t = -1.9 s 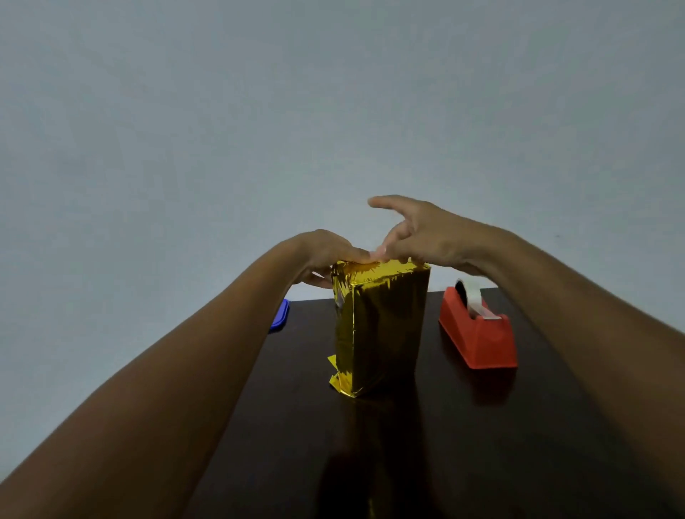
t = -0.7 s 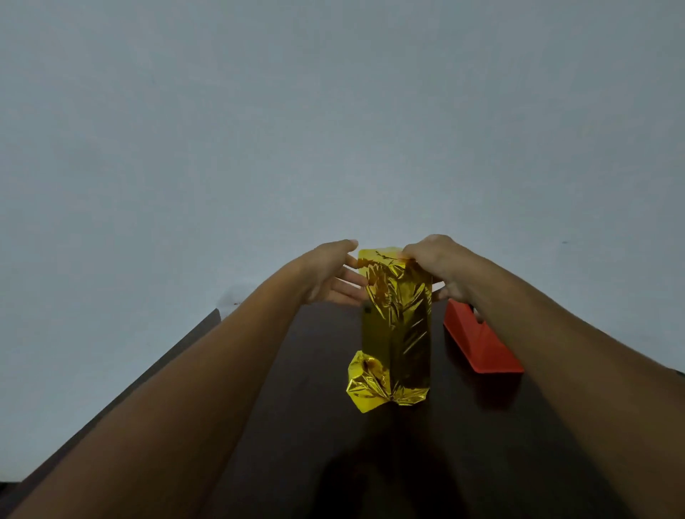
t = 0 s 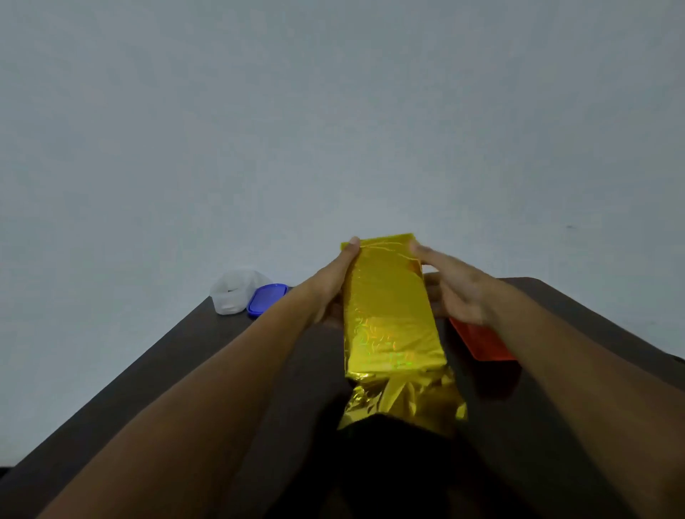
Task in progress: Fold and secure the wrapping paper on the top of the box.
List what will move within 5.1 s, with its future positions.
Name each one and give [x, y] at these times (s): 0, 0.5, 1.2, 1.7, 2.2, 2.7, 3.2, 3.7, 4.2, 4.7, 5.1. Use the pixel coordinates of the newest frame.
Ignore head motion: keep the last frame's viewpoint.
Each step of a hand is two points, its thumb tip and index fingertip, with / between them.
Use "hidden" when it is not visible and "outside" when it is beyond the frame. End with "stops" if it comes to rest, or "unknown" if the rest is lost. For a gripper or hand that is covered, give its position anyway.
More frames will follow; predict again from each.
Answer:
box wrapped in gold foil paper: [392, 321] [383, 256] [379, 293] [383, 290] [389, 282] [393, 288] [394, 291] stops
left hand: [360, 235]/[366, 276] [357, 259]/[365, 282] [319, 167]/[331, 205] [415, 218]/[384, 228] [318, 226]/[330, 230] [385, 246]/[383, 223] [376, 205]/[375, 213] [395, 187]/[382, 197] [383, 246]/[382, 233] [401, 270]/[386, 231] [404, 268]/[390, 235]
right hand: [407, 246]/[398, 271] [430, 269]/[416, 297] [380, 286]/[401, 266] [382, 288]/[406, 259] [396, 297]/[411, 264] [414, 191]/[391, 221] [379, 257]/[396, 219] [376, 263]/[401, 209] [386, 257]/[411, 212] [412, 246]/[412, 219] [470, 259]/[481, 278]

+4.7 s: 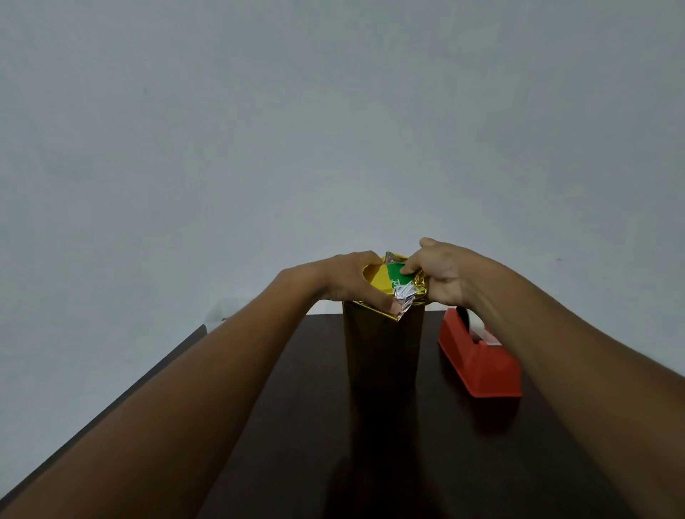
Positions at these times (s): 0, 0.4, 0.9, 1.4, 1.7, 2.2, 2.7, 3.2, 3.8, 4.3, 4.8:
box wrapped in gold foil paper: [383, 325] [384, 326] [387, 336] [385, 335] [385, 337] [387, 336] [387, 336] [388, 339] [386, 337] stops
piece of clear tape: hidden hidden hidden [491, 341] [493, 344] [480, 292] [372, 269] hidden hidden hidden hidden
left hand: [395, 303]/[381, 263] [398, 301]/[384, 267] [402, 303]/[391, 277] [396, 300]/[386, 277] [395, 294]/[386, 274] [397, 298]/[387, 276] [397, 309]/[390, 280] [400, 307]/[388, 278] [396, 300]/[385, 275] stops
right hand: [405, 279]/[405, 252] [463, 292]/[474, 311] [479, 337]/[473, 340] [489, 345]/[486, 356] [490, 343]/[485, 358] [477, 289]/[472, 293] [370, 269]/[380, 246] [379, 271]/[429, 250] [472, 338]/[491, 346] [490, 333]/[485, 340] [495, 341]/[491, 358]

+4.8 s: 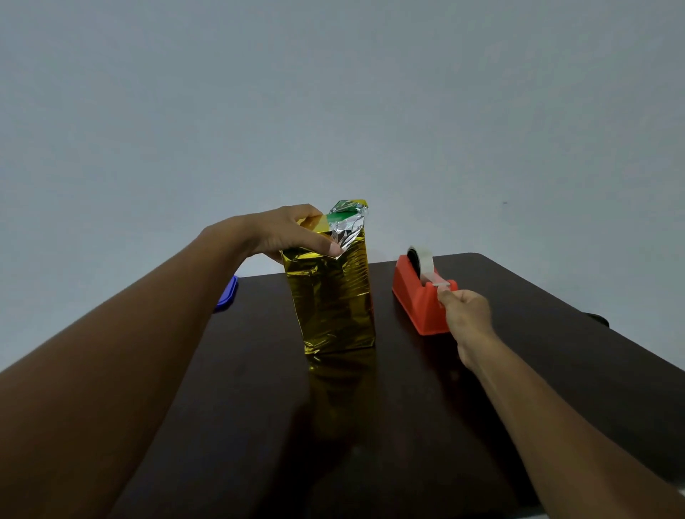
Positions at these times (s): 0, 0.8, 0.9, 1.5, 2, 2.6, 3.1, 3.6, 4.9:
box wrapped in gold foil paper: [331, 286] [323, 273] [319, 276] [324, 274] [313, 272] [317, 271] [320, 280] [320, 281] [323, 285]
left hand: [340, 247]/[329, 224] [310, 173]/[301, 208] [297, 178]/[292, 209] [255, 158]/[261, 206] [287, 173]/[283, 170] [254, 224]/[265, 227] [302, 219]/[311, 213] [271, 210]/[280, 216] [326, 257]/[326, 224]
right hand: [441, 283]/[437, 300] [368, 243]/[387, 219] [330, 241]/[368, 203] [322, 255]/[379, 181] [323, 260]/[358, 174] [332, 262]/[361, 184] [300, 185]/[354, 184] [309, 234]/[361, 189] [306, 212]/[330, 210]

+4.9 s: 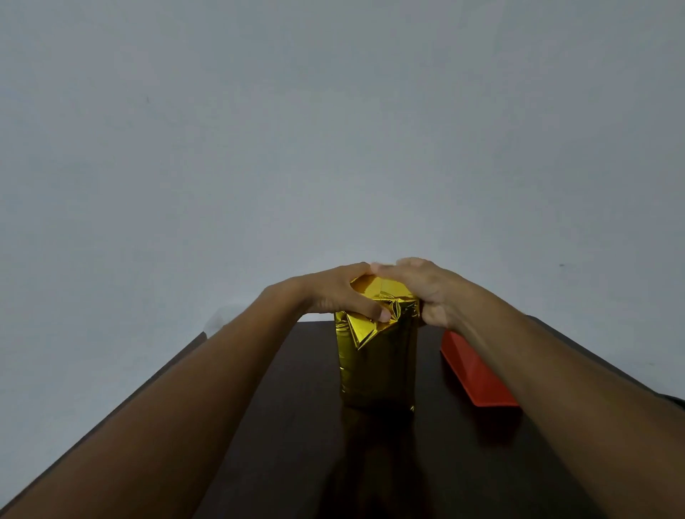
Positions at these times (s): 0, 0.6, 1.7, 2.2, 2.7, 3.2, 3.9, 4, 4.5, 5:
left hand: [384, 316]/[383, 282] [390, 318]/[383, 286] [388, 316]/[383, 283] [396, 324]/[389, 289] [371, 252]/[380, 261] [358, 267]/[366, 271] [360, 275]/[338, 266] [369, 288]/[354, 278] [370, 270]/[386, 276] [373, 275]/[353, 242]
right hand: [367, 272]/[386, 268] [373, 281]/[375, 235] [414, 245]/[402, 217] [361, 284]/[366, 256] [380, 273]/[416, 290] [386, 249]/[399, 268] [367, 246]/[376, 252] [365, 244]/[372, 249] [363, 256]/[371, 260] [381, 272]/[398, 266]

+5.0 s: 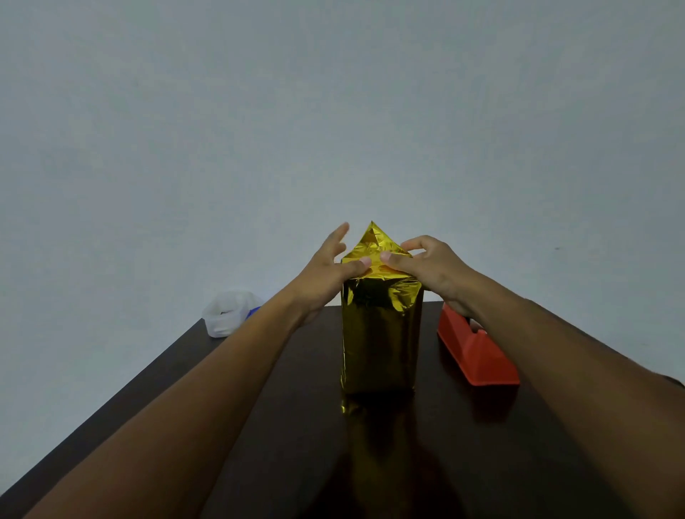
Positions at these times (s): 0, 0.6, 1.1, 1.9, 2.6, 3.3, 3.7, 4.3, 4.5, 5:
piece of clear tape: hidden hidden hidden hidden hidden [490, 329] [493, 338] [496, 349] [496, 315] [391, 257]
left hand: [371, 258]/[350, 225] [383, 241]/[374, 260] [382, 252]/[370, 265] [391, 254]/[370, 265] [384, 253]/[369, 261] [383, 254]/[369, 261] [383, 254]/[370, 262] [382, 253]/[369, 261] [380, 255]/[364, 261] [384, 261]/[376, 271]
right hand: [378, 255]/[395, 249] [376, 255]/[393, 265] [380, 253]/[393, 263] [460, 318]/[488, 324] [479, 315]/[476, 326] [487, 334]/[481, 345] [492, 336]/[487, 360] [495, 348]/[499, 374] [490, 322]/[492, 334] [393, 256]/[382, 189]

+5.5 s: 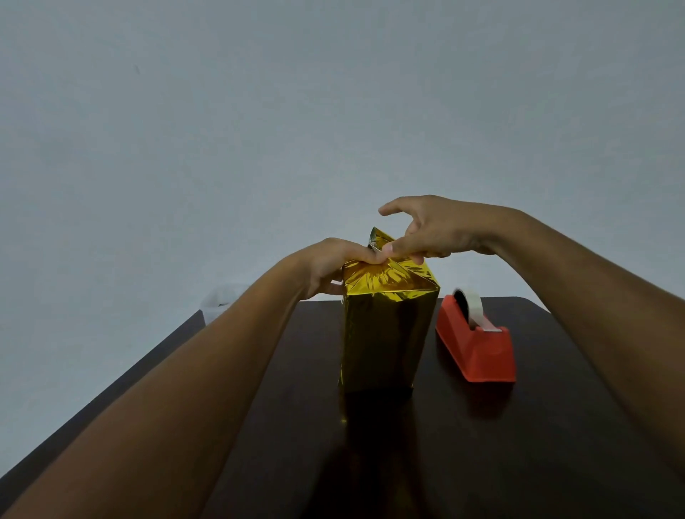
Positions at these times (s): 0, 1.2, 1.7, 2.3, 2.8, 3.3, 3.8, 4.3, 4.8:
piece of clear tape: hidden hidden hidden [490, 335] [473, 292] [373, 262] hidden hidden hidden
left hand: [386, 255]/[376, 265] [383, 257]/[375, 266] [387, 258]/[375, 267] [378, 256]/[372, 266] [378, 255]/[371, 262] [376, 263]/[372, 266] [374, 260]/[361, 262] [392, 225]/[376, 238] [386, 241]/[379, 251]
right hand: [383, 251]/[379, 210] [444, 302]/[477, 318] [478, 318]/[483, 326] [491, 334]/[486, 345] [473, 293]/[465, 300] [369, 264]/[371, 209] [359, 271]/[417, 251] [403, 262]/[403, 259] [392, 257]/[394, 265]

